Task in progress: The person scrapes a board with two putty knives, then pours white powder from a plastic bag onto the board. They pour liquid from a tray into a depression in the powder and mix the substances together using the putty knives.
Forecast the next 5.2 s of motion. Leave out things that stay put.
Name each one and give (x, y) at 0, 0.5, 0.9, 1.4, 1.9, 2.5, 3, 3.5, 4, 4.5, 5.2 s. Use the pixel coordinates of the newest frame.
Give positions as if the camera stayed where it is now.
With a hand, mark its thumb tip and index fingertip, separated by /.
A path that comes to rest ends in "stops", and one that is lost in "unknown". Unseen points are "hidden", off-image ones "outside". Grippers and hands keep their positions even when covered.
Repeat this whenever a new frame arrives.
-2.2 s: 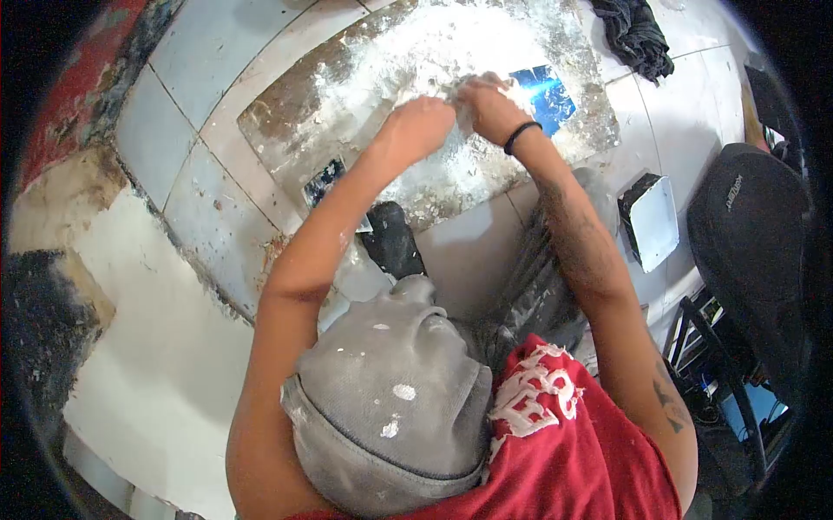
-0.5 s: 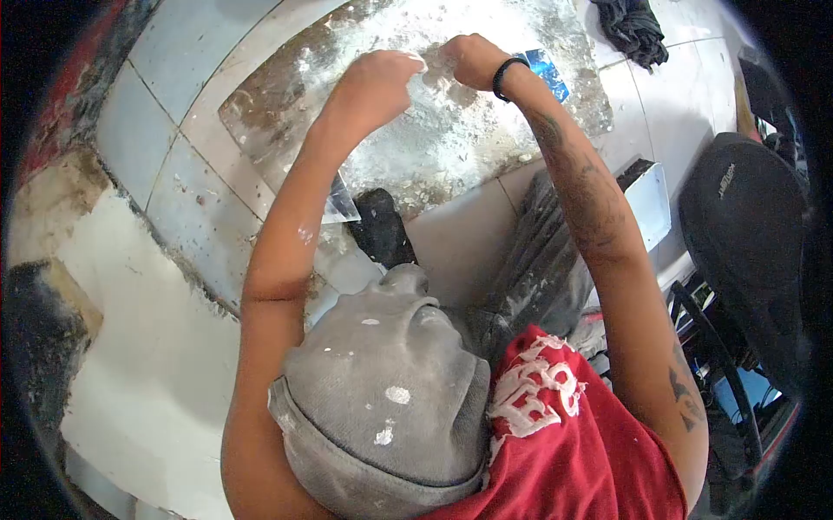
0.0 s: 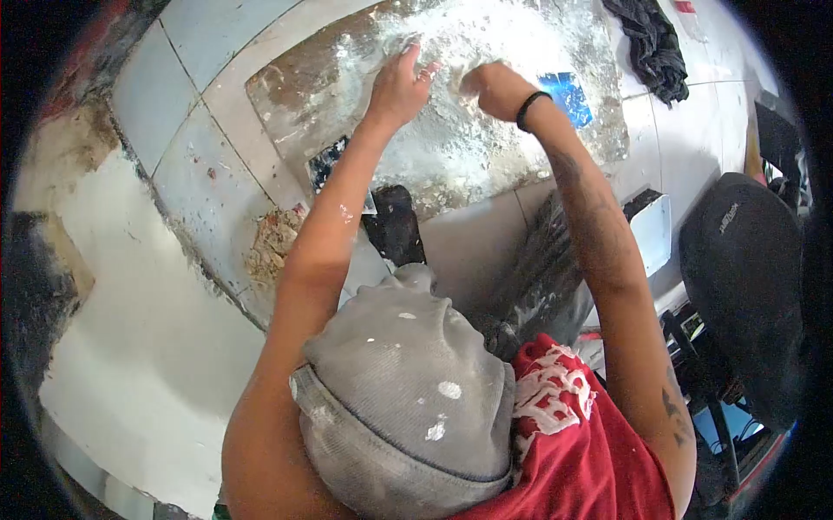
left hand: (435, 64)/(416, 46) (450, 79)/(465, 61) (478, 94)/(484, 90) (470, 81)/(475, 71) (402, 76)/(391, 52) (427, 91)/(432, 67) (473, 138)/(459, 129) (471, 152)/(455, 138) (471, 153)/(453, 128) (461, 156)/(441, 126) (457, 143)/(440, 113)
right hand: (486, 91)/(466, 87) (484, 89)/(477, 86) (529, 72)/(512, 61) (489, 73)/(489, 77) (465, 80)/(469, 79) (484, 113)/(466, 95) (501, 126)/(502, 117) (509, 145)/(495, 128) (511, 132)/(500, 119) (513, 126)/(495, 108) (518, 116)/(493, 94)

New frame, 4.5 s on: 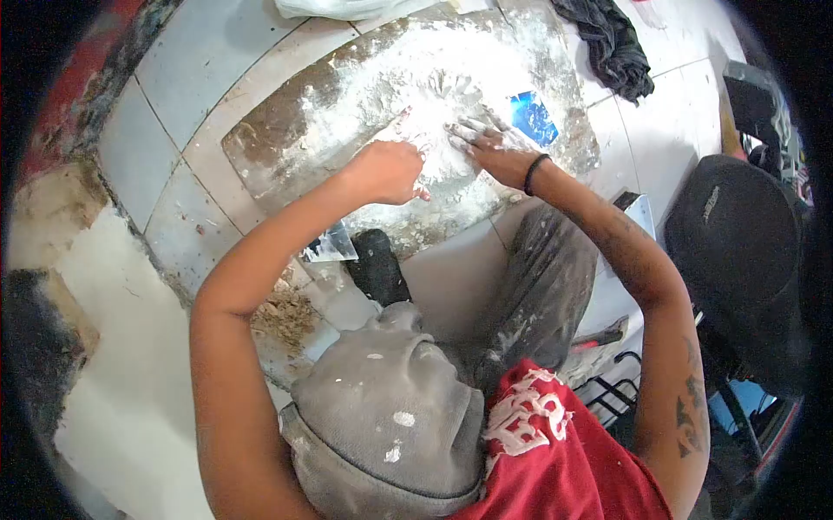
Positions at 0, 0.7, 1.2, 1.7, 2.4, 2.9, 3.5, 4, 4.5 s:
rectangular tray with white interior: (638, 213) (638, 213) (638, 213) (638, 213) (638, 213) (638, 213) (633, 233) (652, 239) (674, 242)
left hand: (429, 196)/(407, 169) (423, 185)/(404, 155) (415, 174)/(398, 150) (435, 157)/(421, 140) (455, 257)/(457, 244) (445, 271)/(447, 255) (659, 219)/(654, 194) (654, 202)/(656, 184) (677, 205)/(677, 188)
right hand: (479, 157)/(459, 141) (482, 146)/(455, 127) (494, 148)/(465, 130) (464, 154)/(454, 143) (491, 117)/(490, 104) (641, 262)/(642, 256) (640, 267)/(642, 261) (656, 263)/(657, 261) (684, 271)/(682, 269)

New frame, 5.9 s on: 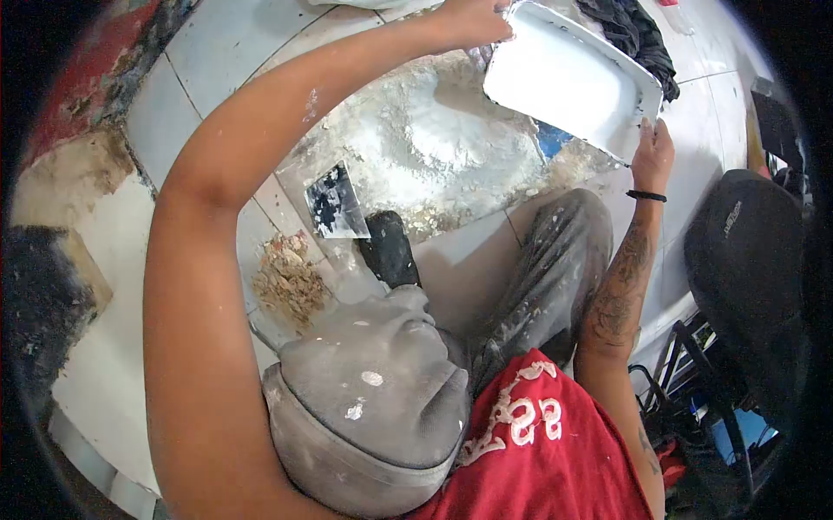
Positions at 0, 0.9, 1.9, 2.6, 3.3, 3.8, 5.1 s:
rectangular tray with white interior: (573, 82) (575, 78) (583, 78) (583, 78) (579, 75) (599, 86) (645, 239)
left hand: (505, 27)/(499, 19) (496, 25)/(490, 20) (509, 28)/(505, 19) (511, 30)/(513, 19) (508, 28)/(510, 17) (548, 26)/(549, 17) (644, 210)/(642, 202)
right hand: (645, 118)/(643, 122) (650, 113)/(650, 118) (662, 119)/(665, 130) (665, 121)/(666, 135) (660, 119)/(662, 130) (664, 134)/(660, 144) (657, 264)/(657, 264)

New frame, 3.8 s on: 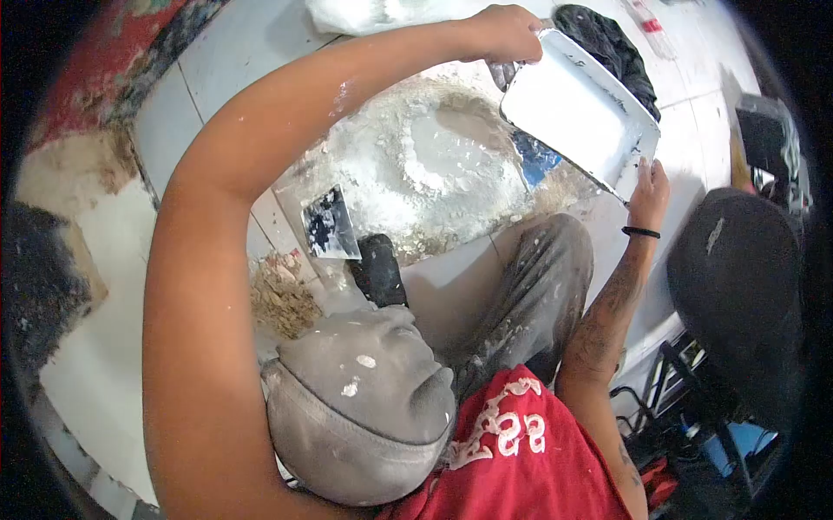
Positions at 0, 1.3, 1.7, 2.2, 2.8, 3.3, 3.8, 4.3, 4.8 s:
rectangular tray with white interior: (581, 114) (632, 262) (626, 257) (633, 261) stops
wide plaster-spotted steel putty knife: (331, 225) (331, 225) (331, 225) (332, 226) (328, 223) (341, 224) (397, 197) (470, 151) (452, 135)
dark blue steel putty knife: (535, 157) (535, 157) (535, 157) (535, 148) (533, 146) (537, 148) (552, 155) (497, 157) (463, 140)
left hand: (532, 59)/(535, 50) (628, 233)/(626, 224) (463, 232)/(467, 225) (317, 241)/(289, 240) (316, 233)/(317, 231) (341, 248)/(338, 227) (395, 206)/(395, 199) (463, 166)/(453, 144) (454, 155)/(445, 148)
right hand: (644, 158)/(640, 168) (644, 285)/(644, 285) (645, 286)/(656, 287) (543, 144)/(569, 121) (541, 149)/(569, 132) (541, 150)/(570, 141) (557, 156)/(573, 146) (507, 160)/(519, 144) (460, 167)/(469, 152)

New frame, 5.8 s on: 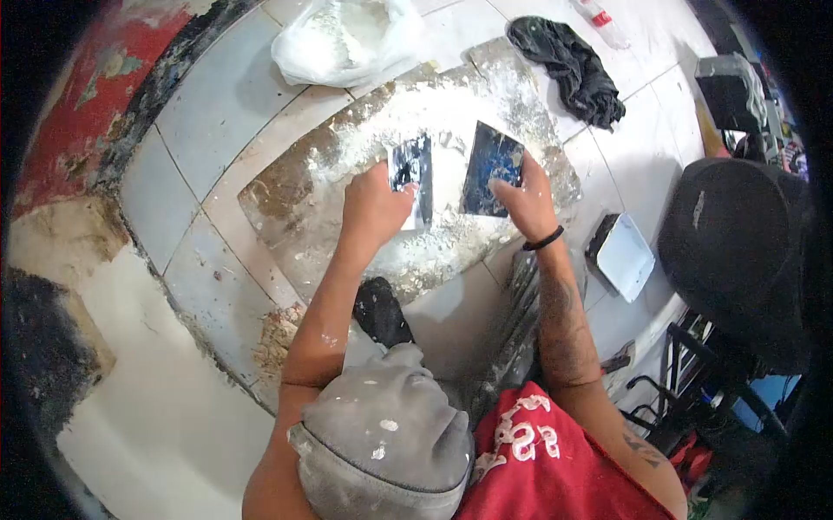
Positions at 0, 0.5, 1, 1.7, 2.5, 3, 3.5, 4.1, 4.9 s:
wide plaster-spotted steel putty knife: (413, 179) (413, 187) (419, 203) (329, 198) (431, 235) (433, 168) (411, 169) (390, 171) (421, 291)
dark blue steel putty knife: (493, 169) (484, 204) (453, 173) (486, 160) (451, 174) (460, 178) (451, 181) (493, 166) (536, 145)
left hand: (411, 188)/(400, 182) (417, 215)/(420, 205) (411, 232)/(410, 229) (323, 209)/(313, 196) (407, 252)/(407, 248) (428, 179)/(420, 175) (424, 163)/(418, 159) (384, 167)/(375, 159) (414, 293)/(406, 283)
right hand: (497, 182)/(506, 161) (519, 217)/(504, 196) (490, 182)/(472, 161) (499, 175)/(497, 149) (492, 194)/(466, 174) (466, 194)/(459, 193) (475, 200)/(466, 198) (505, 184)/(513, 163) (555, 152)/(544, 144)

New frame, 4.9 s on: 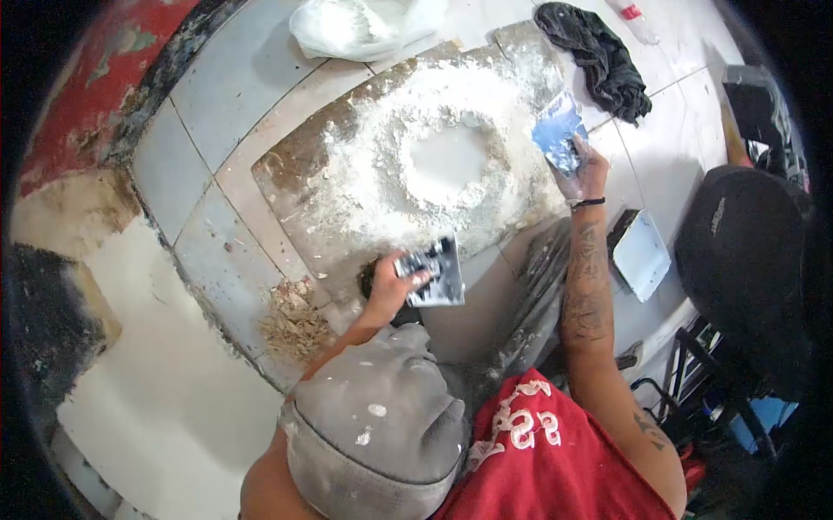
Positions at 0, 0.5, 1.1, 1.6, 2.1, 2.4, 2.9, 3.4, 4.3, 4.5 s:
wide plaster-spotted steel putty knife: (433, 272) (452, 281) (337, 192) (351, 154) (350, 147) (380, 167) (382, 236) (362, 207) (449, 280) (451, 281)
dark blue steel putty knife: (560, 131) (564, 136) (551, 144) (546, 143) (550, 140) (566, 137) (552, 134) (548, 134) (522, 135) (511, 140)
left hand: (426, 273)/(419, 262) (448, 272)/(440, 263) (321, 187)/(315, 185) (339, 138)/(331, 138) (337, 134)/(329, 133) (362, 160)/(357, 157) (365, 231)/(363, 234) (344, 203)/(342, 203) (444, 275)/(436, 262) (445, 277)/(437, 263)
right hand: (579, 140)/(568, 131) (575, 140)/(569, 134) (559, 140)/(561, 134) (555, 140)/(558, 134) (566, 139)/(564, 132) (583, 140)/(576, 135) (564, 135)/(562, 127) (561, 135)/(556, 126) (528, 146)/(532, 132) (518, 152)/(523, 137)

